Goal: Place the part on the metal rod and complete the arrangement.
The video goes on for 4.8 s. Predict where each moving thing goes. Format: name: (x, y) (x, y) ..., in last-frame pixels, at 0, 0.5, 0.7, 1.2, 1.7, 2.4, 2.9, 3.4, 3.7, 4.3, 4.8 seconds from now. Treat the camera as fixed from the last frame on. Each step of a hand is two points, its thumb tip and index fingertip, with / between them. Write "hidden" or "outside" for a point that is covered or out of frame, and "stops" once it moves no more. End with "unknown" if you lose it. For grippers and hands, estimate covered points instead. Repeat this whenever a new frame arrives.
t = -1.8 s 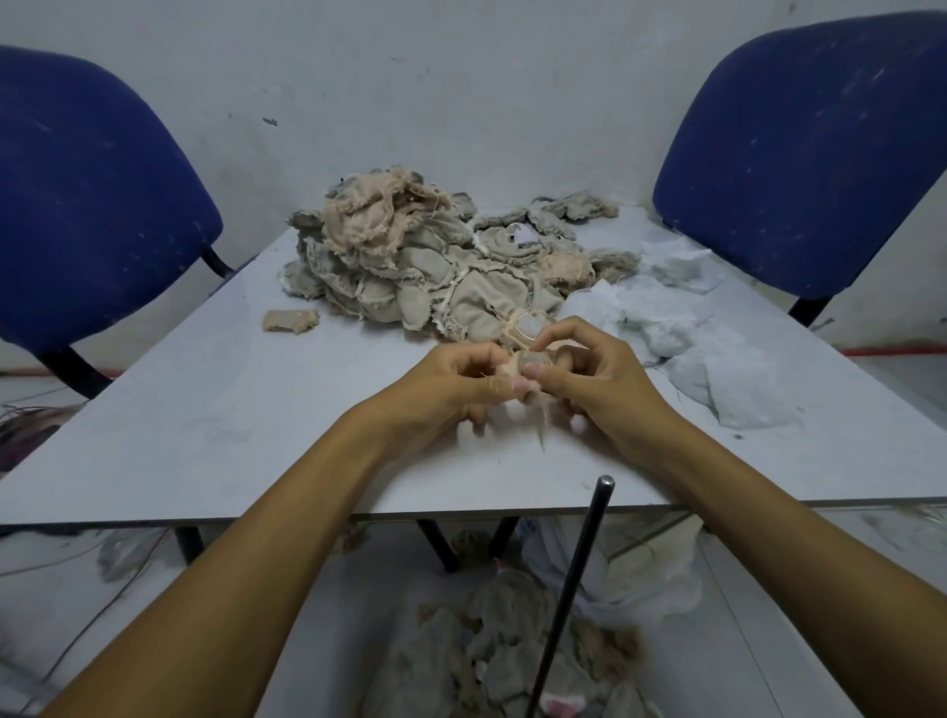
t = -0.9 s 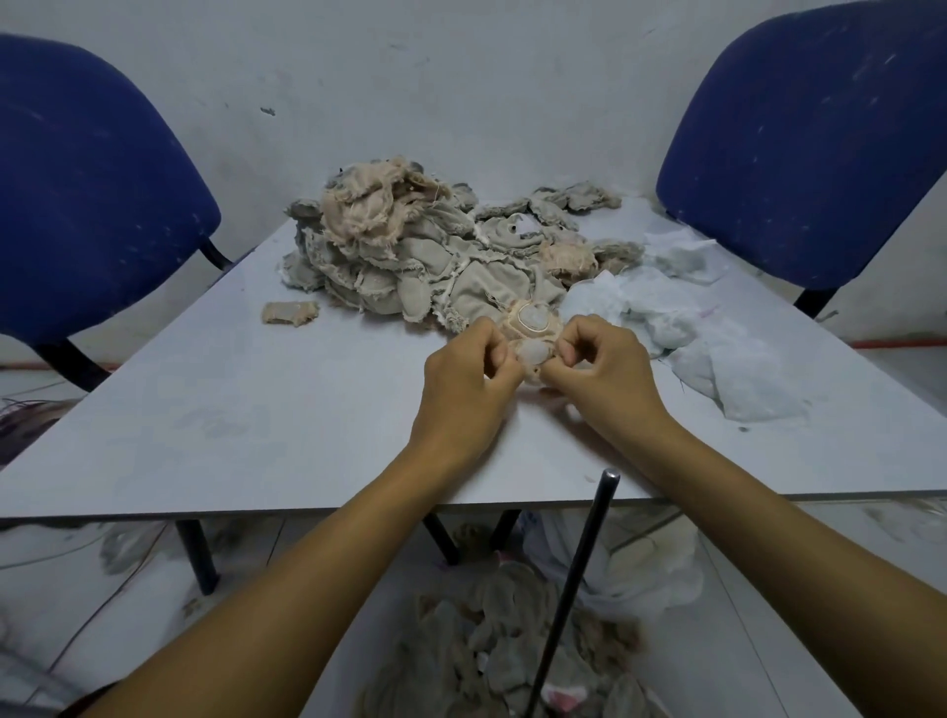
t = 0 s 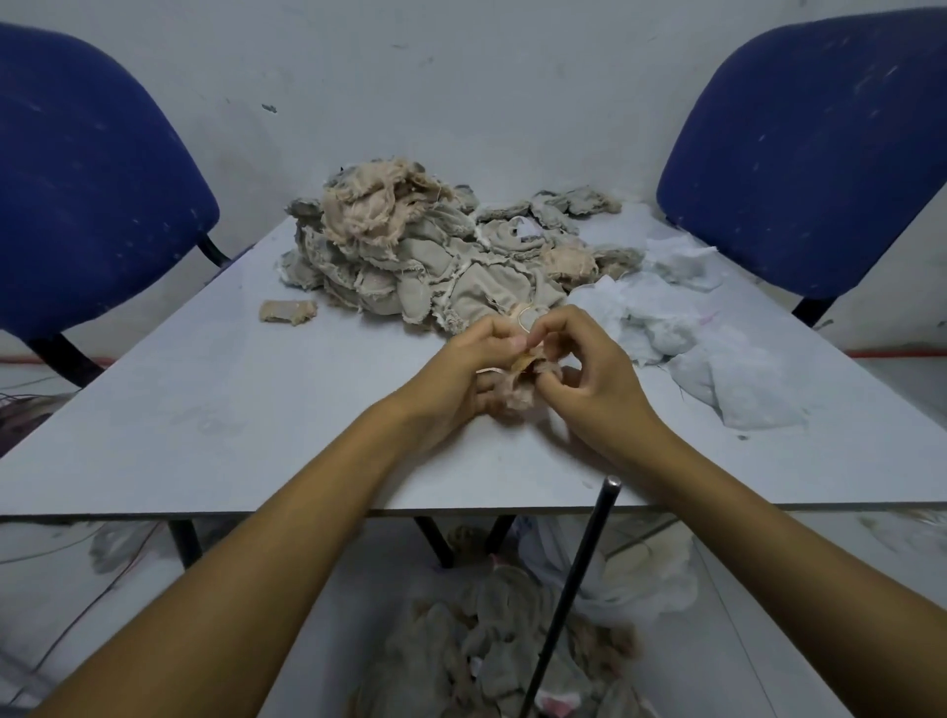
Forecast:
small tan plush piece: (518, 382) (551, 412) (564, 423) (581, 459) (573, 480) (573, 480) (573, 480) hidden hidden hidden hidden
small tan plush piece: (527, 315) (527, 315) (527, 315) (545, 332) (515, 358) (544, 359) (505, 489) hidden hidden hidden hidden
small tan plush piece: (570, 265) (570, 265) (570, 265) (570, 265) (570, 265) (570, 265) (570, 265) (558, 252) (566, 253) (584, 258) (603, 263)
left hand: (531, 358)/(521, 350) (549, 395)/(576, 350) (541, 386)/(564, 370) (565, 393)/(556, 379) (524, 368)/(515, 365) (524, 369)/(516, 359) (555, 369)/(560, 402) (537, 331)/(545, 354) (540, 338)/(544, 361) (545, 359)/(548, 384) (531, 318)/(515, 294)
right hand: (541, 375)/(525, 349) (559, 356)/(539, 315) (537, 363)/(530, 335) (556, 341)/(546, 341) (528, 371)/(526, 372) (545, 365)/(589, 386) (588, 364)/(574, 333) (567, 260)/(552, 234) (562, 281)/(561, 269) (552, 288)/(554, 285) (558, 265)/(546, 265)

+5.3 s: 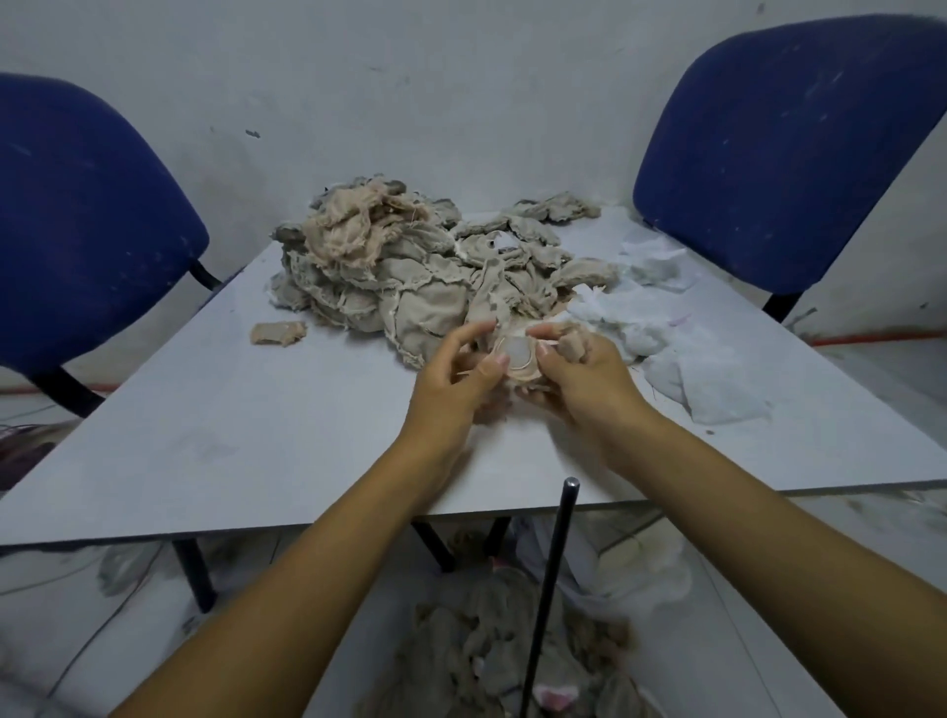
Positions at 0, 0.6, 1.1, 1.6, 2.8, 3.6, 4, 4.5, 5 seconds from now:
small tan plush piece: (519, 358) (501, 385) (514, 382) (494, 373) (513, 479) (513, 479) (513, 479) (517, 494) hidden
small tan plush piece: (570, 345) (560, 376) (573, 365) (544, 370) (506, 386) (492, 390) (520, 383) (517, 453) hidden
grey plush toy shell with pink tip: (453, 308) (453, 308) (453, 308) (453, 308) (453, 308) (453, 308) (453, 308) (453, 308) (528, 332)
left hand: (504, 350)/(500, 322) (503, 388)/(501, 361) (507, 387)/(505, 386) (494, 357)/(474, 393) (511, 384)/(497, 390) (490, 375)/(479, 390) (523, 398)/(497, 404) (523, 383)/(531, 438) (502, 362)/(504, 363)
right hand: (537, 350)/(525, 337) (512, 392)/(507, 367) (522, 387)/(521, 371) (498, 383)/(512, 397) (512, 405)/(513, 383) (499, 413)/(499, 403) (525, 390)/(542, 397) (503, 347)/(527, 305) (569, 310)/(518, 307)

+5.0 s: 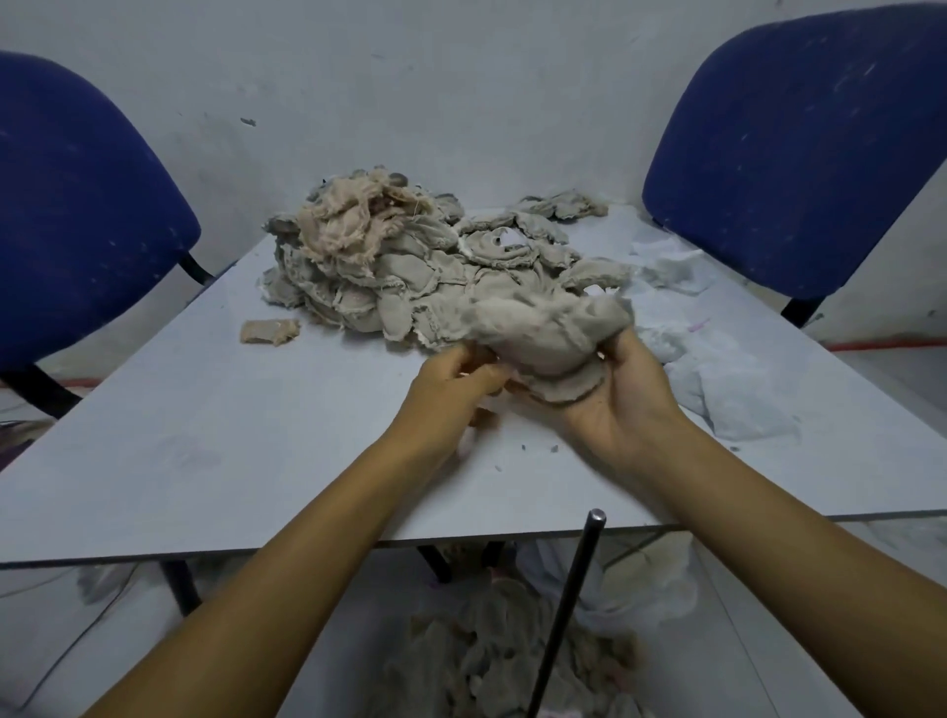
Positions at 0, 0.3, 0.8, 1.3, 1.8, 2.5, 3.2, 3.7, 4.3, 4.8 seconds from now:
grey plush toy shell with pink tip: (542, 338) (523, 436) (504, 424) (524, 463) (508, 440) (594, 444) (583, 584) (692, 531) (643, 545) (614, 420)
left hand: (510, 368)/(512, 370) (538, 358)/(543, 344) (500, 378)/(500, 358) (489, 391)/(508, 386) (521, 396)/(490, 425) (565, 433)/(538, 414) (544, 618)/(540, 622) (590, 466)/(560, 491) (563, 528)/(542, 537) (589, 441)/(571, 433)
right hand: (583, 313)/(528, 309) (569, 333)/(567, 343) (507, 401)/(495, 391) (507, 457)/(524, 425) (519, 362)/(515, 423) (609, 462)/(592, 431) (584, 609)/(589, 580) (617, 522)/(625, 484) (622, 549)/(630, 525) (600, 414)/(633, 441)

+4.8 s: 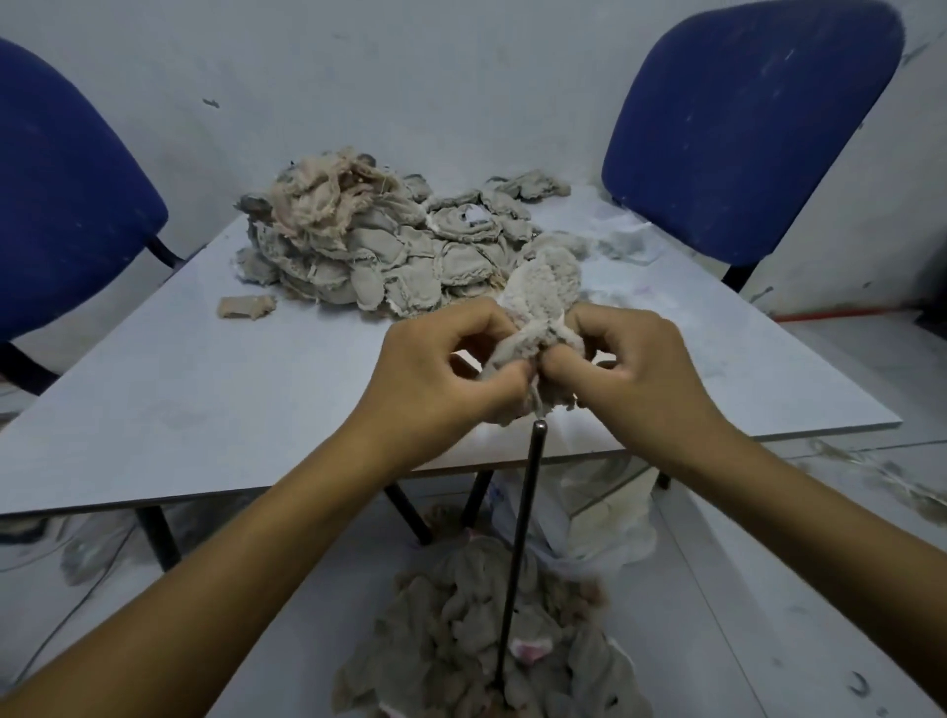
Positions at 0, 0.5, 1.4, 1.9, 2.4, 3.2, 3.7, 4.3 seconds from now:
grey plush toy shell with pink tip: (537, 326) (574, 393) (568, 381) (537, 469) (582, 439) (534, 341) (530, 349) (490, 369)
left hand: (534, 368)/(520, 363) (561, 417)/(557, 392) (502, 417)/(490, 424) (500, 531)/(485, 544) (512, 515)/(512, 502) (514, 358)/(511, 357) (532, 361)/(515, 366) (482, 363)/(470, 369)
right hand: (542, 345)/(573, 372) (563, 364)/(595, 380) (554, 432)/(549, 408) (531, 513)/(537, 503) (555, 513)/(554, 488) (527, 363)/(543, 379) (532, 346)/(558, 366) (487, 362)/(513, 392)

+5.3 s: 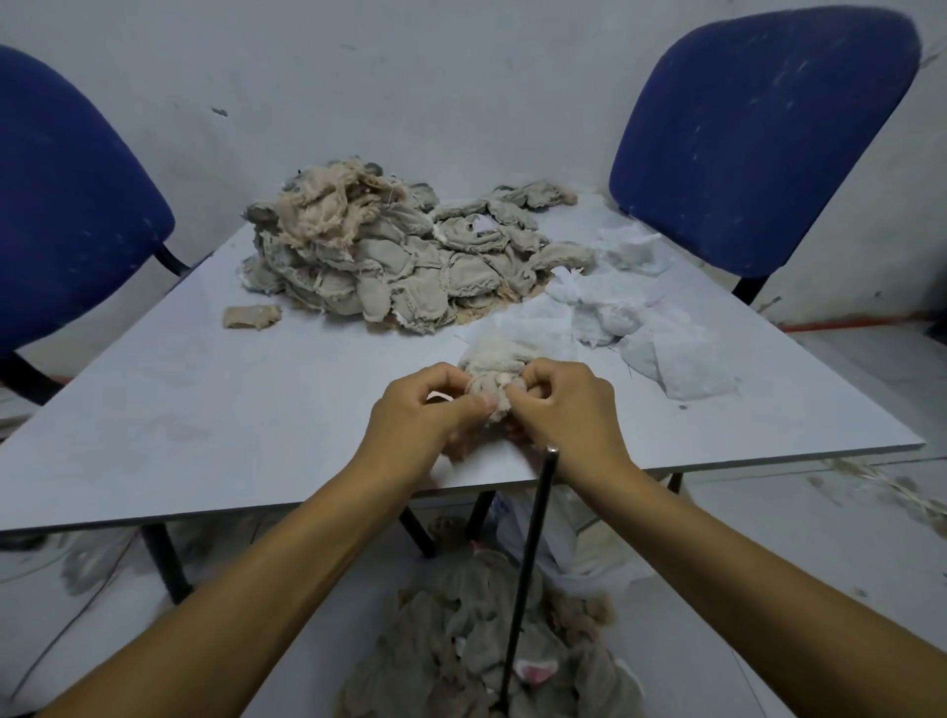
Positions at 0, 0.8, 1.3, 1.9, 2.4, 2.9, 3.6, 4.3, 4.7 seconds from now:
grey plush toy shell with pink tip: (494, 378) (543, 365) (548, 353) (534, 491) (574, 482) (558, 489) (541, 489) stops
left hand: (495, 400)/(485, 406) (532, 400)/(516, 410) (495, 397)/(479, 431) (514, 564)/(503, 562) (546, 501)/(529, 462) (556, 511)/(554, 459) (574, 541)/(569, 447) (561, 523)/(541, 516) (574, 533)/(531, 494)
right hand: (507, 382)/(521, 408) (543, 387)/(564, 412) (563, 407)/(554, 418) (533, 555)/(531, 543) (554, 528)/(556, 466) (535, 531)/(528, 498) (579, 508)/(606, 511) (591, 518)/(582, 526) (580, 518)/(585, 530)

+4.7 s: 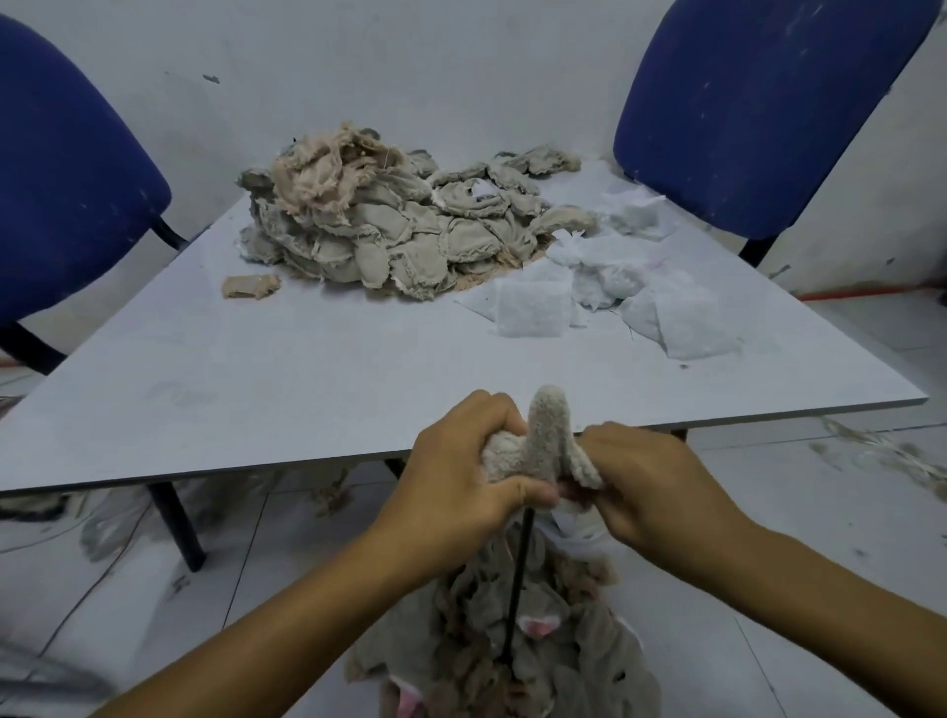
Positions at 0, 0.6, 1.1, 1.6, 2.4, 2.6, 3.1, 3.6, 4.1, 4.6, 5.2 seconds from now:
grey plush toy shell with pink tip: (543, 447) (545, 434) (547, 438) (583, 385) (542, 401) (525, 376) (543, 351) (557, 349) (574, 340) (534, 352) (541, 399)
left hand: (572, 484)/(529, 446) (573, 487)/(554, 404) (564, 492)/(571, 380) (504, 414)/(546, 377) (505, 354)/(509, 361) (492, 243)/(506, 238) (505, 271)/(505, 253) (543, 330)/(531, 340) (530, 351)/(536, 328) (522, 297)/(535, 254) (536, 357)/(548, 320)
right hand: (578, 471)/(583, 482) (555, 484)/(557, 475) (555, 503)/(566, 503) (561, 447)/(592, 359) (563, 402)/(540, 384) (559, 419)/(560, 425) (552, 347)/(558, 372) (557, 366)/(546, 362) (558, 363)/(562, 339) (537, 331)/(555, 266) (541, 351)/(529, 308)

